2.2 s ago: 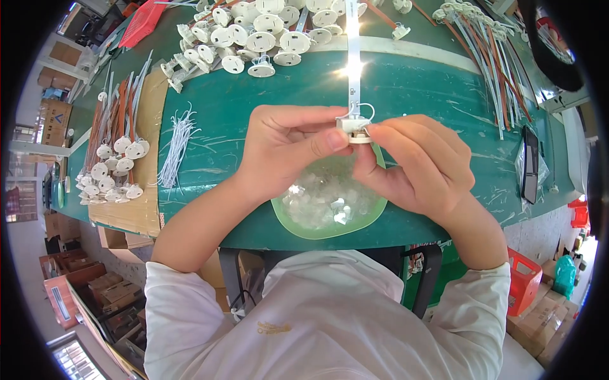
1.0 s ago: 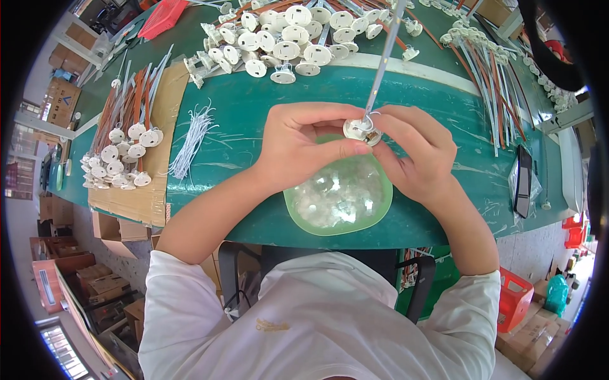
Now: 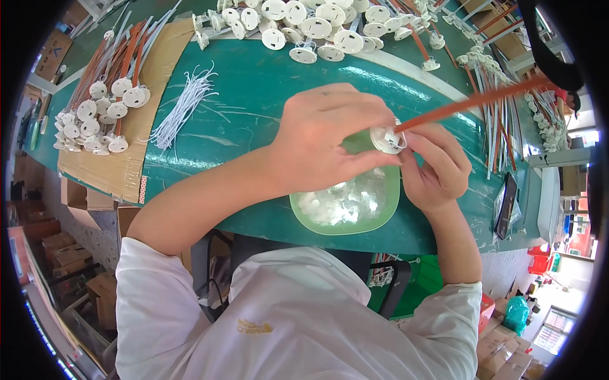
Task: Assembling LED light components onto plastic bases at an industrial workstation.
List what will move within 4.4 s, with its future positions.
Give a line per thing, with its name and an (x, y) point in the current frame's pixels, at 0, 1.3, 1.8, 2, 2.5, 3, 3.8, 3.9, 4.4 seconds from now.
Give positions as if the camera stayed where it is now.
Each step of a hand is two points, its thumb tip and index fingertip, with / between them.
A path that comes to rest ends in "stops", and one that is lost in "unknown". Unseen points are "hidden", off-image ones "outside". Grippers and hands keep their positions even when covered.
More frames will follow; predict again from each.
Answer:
LED strip on round white base: (442, 112) hidden hidden hidden hidden (297, 95) (312, 115) (314, 107) (310, 101)
small clear plastic tab: hidden hidden (338, 201) (342, 182) (361, 165) (408, 148) (383, 146) (383, 147) (384, 135)
left hand: (390, 157)/(393, 120) (390, 97)/(375, 82) (392, 105)/(377, 86) (392, 106)/(375, 87) (383, 102)/(375, 71) (375, 139)/(386, 73) (373, 150)/(389, 99) (372, 146)/(387, 96) (376, 139)/(388, 95)
right hand: (402, 144)/(408, 135) (358, 213)/(346, 203) (354, 203)/(346, 196) (362, 186)/(353, 182) (378, 169)/(376, 155) (415, 156)/(419, 143) (395, 153)/(402, 145) (397, 152)/(402, 145) (399, 145)/(402, 140)

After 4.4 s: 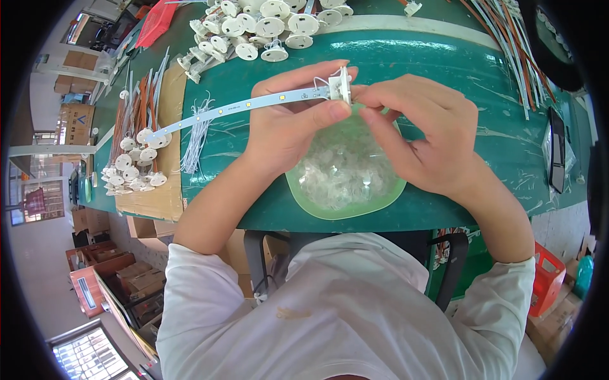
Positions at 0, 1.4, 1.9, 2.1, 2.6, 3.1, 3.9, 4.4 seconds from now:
LED strip on round white base: (262, 102) (250, 87) (125, 77) (89, 134) (101, 153) hidden hidden hidden
LED strip on round white base: (407, 4) (407, 4) (407, 4) (407, 4) (407, 4) outside (390, 44) (386, 63)
left hand: (343, 111)/(346, 60) (354, 114)/(353, 73) (184, 105)/(185, 98) (114, 144)/(115, 153) (111, 148)/(104, 152) (306, 36)/(304, 64) (378, 135)/(387, 97) (372, 131)/(369, 90)
right hand: (378, 107)/(373, 101) (378, 112)/(375, 106) (488, 141)/(492, 136) (490, 139)/(492, 136) (481, 138)/(486, 134) (401, 3)/(410, 3) (390, 81)/(376, 75) (389, 106)/(379, 71)

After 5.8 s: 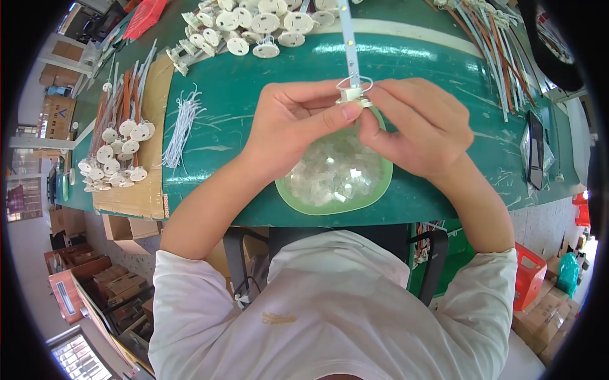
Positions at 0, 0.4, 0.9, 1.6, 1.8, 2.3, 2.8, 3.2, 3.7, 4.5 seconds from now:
LED strip on round white base: (350, 49) (337, 13) (306, 33) (267, 34) (269, 36) (229, 67) (248, 91) (260, 91) (263, 90) (269, 101)
small clear plastic tab: hidden hidden hidden (332, 148) (341, 136) (347, 112) (352, 98) (347, 114) (344, 118) (353, 122)
left hand: (354, 105)/(366, 80) (339, 89)/(357, 88) (346, 91)/(353, 61) (320, 66)/(318, 42) (324, 76)/(325, 48) (324, 87)/(330, 40) (333, 114)/(342, 53) (326, 113)/(342, 61) (330, 122)/(342, 68) (326, 136)/(341, 71)
right hand: (373, 100)/(378, 90) (371, 98)/(372, 86) (373, 83)/(367, 71) (352, 152)/(347, 145) (356, 135)/(356, 130) (361, 118)/(360, 109) (369, 110)/(367, 99) (368, 121)/(368, 112) (365, 122)/(365, 112) (368, 121)/(375, 114)

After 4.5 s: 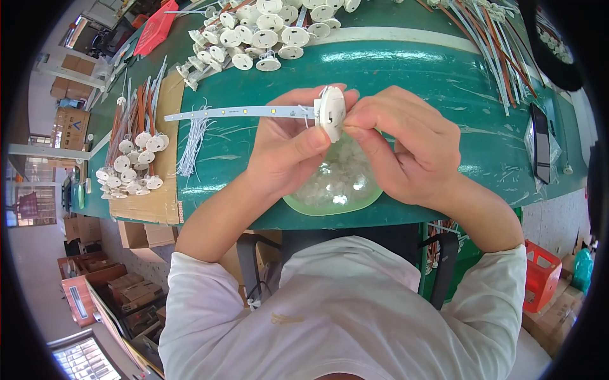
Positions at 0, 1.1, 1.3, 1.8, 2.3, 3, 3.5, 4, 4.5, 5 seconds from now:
LED strip on round white base: (262, 111) (194, 59) (127, 77) (109, 117) hidden hidden hidden hidden hidden hidden
LED strip on round white base: hidden hidden hidden hidden hidden (342, 12) (387, 79) (393, 36) (325, 45) (355, 75)
left hand: (317, 140)/(329, 80) (291, 99)/(289, 88) (165, 106)/(158, 118) (126, 144)/(114, 137) (166, 135)/(151, 132) (241, 114)/(226, 107) (302, 121)/(294, 112) (395, 188)/(410, 127) (338, 114)/(350, 83) (337, 139)/(366, 103)
right hand: (357, 124)/(359, 116) (356, 111)/(350, 99) (370, 89)/(372, 85) (361, 102)/(365, 98) (368, 92)/(369, 88) (351, 18)/(347, 14) (447, 130)/(444, 125) (442, 151)/(446, 150) (380, 128)/(370, 115) (375, 159)/(365, 151)

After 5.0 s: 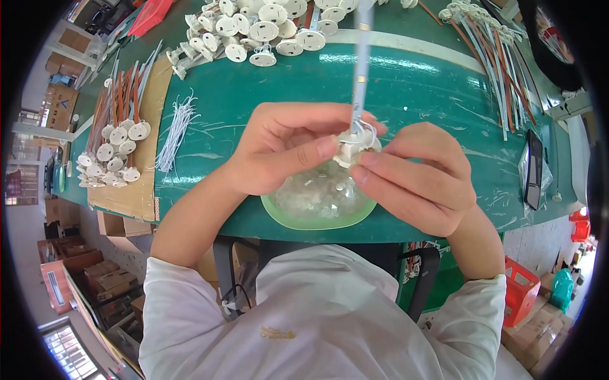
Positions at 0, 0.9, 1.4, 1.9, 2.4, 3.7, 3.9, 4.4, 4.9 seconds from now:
LED strip on round white base: (361, 81) (453, 51) (481, 33) (496, 6) hidden hidden hidden hidden (453, 11)
left hand: (333, 150)/(368, 112) (338, 130)/(346, 71) (287, 56)/(288, 44) (285, 52)/(286, 49) (285, 54)/(285, 52) (529, 22)/(527, 10) unknown
right hand: (370, 174)/(363, 168) (419, 66)/(409, 64) (453, 48)/(454, 47) (463, 23)/(463, 16) unknown

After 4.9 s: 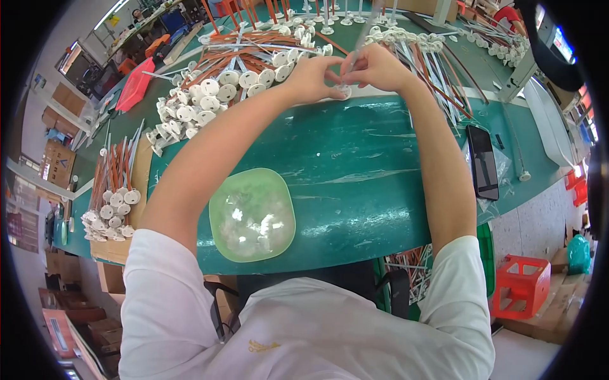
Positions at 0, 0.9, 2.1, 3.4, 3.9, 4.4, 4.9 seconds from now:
LED strip on round white base: (358, 49) (360, 42) outside outside outside outside outside
left hand: (346, 97)/(348, 67) (347, 108)/(350, 76) outside outside/(360, 3) outside outside outside
right hand: (349, 77)/(347, 74) (351, 81)/(347, 78) outside outside outside outside outside

